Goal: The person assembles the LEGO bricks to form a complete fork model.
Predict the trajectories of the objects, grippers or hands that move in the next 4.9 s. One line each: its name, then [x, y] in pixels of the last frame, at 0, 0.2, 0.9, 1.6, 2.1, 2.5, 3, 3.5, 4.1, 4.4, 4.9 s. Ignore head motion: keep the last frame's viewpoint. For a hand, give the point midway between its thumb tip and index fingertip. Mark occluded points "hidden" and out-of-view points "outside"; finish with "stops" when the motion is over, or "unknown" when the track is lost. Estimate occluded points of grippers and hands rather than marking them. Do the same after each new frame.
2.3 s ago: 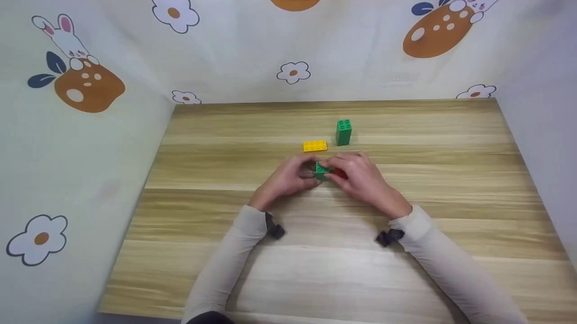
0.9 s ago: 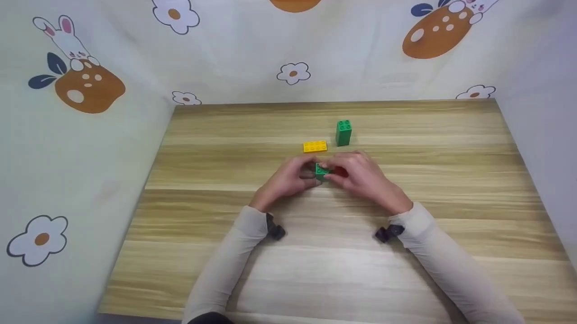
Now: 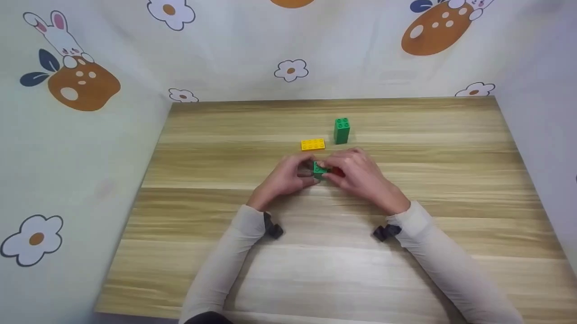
yellow LEGO plate: [313, 144] [313, 144] [313, 144] [313, 144] [313, 144] [313, 144] [314, 144] [313, 144] [317, 153] [324, 160] [325, 166]
left hand: [316, 177] [317, 177] [316, 177] [319, 177] [318, 177] [317, 175] [306, 154] [304, 148] [306, 156] [307, 164] [312, 171]
right hand: [318, 174] [318, 174] [318, 174] [328, 169] [358, 178] [358, 179] [357, 178] [355, 178] [354, 178] [354, 174] [355, 172]

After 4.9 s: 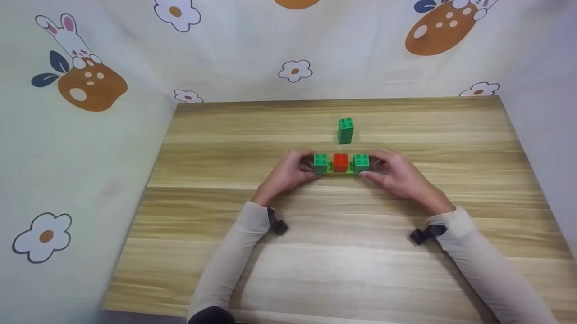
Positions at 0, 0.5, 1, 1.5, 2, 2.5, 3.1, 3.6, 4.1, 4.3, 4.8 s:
lime LEGO plate with green and red bricks: [341, 164] [339, 161] [330, 161] [330, 164] [330, 164] [331, 164] [330, 164] [336, 160] [341, 156] [344, 154] [346, 153]
yellow LEGO plate: [329, 166] [330, 173] [330, 173] [330, 173] [330, 174] [331, 174] [330, 174] [336, 171] [341, 167] [344, 165] [346, 164]
left hand: [316, 171] [315, 170] [304, 169] [304, 172] [305, 172] [306, 173] [305, 172] [304, 162] [320, 136] [329, 131] [339, 127]
right hand: [359, 172] [357, 168] [347, 167] [347, 172] [346, 174] [348, 175] [346, 173] [353, 166] [360, 161] [362, 159] [365, 157]

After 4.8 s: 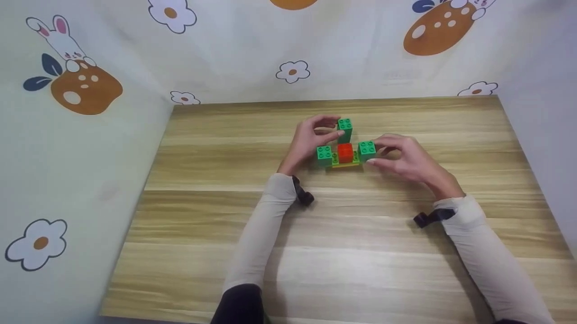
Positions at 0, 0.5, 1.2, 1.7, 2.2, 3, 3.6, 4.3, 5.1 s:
lime LEGO plate with green and red bricks: [345, 154] [348, 150] [346, 142] [343, 143] [341, 144] [341, 144] [342, 144] stops
yellow LEGO plate: [345, 166] [348, 162] [345, 153] stops
tall green LEGO block: [344, 131] [334, 137] [335, 161] [338, 163] stops
left hand: [337, 128] [327, 134] [329, 155] [322, 153] [315, 150] [324, 153] [328, 153] [328, 153] [322, 151]
right hand: [364, 158] [368, 155] [366, 148] [363, 149] [360, 149] stops

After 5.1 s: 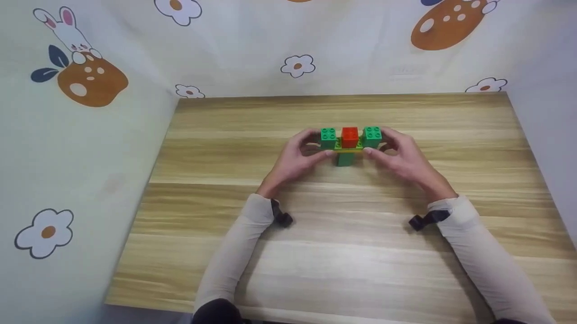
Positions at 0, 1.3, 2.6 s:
left hand: [326, 146] [327, 132] [322, 139]
right hand: [362, 145] [375, 131] [367, 142]

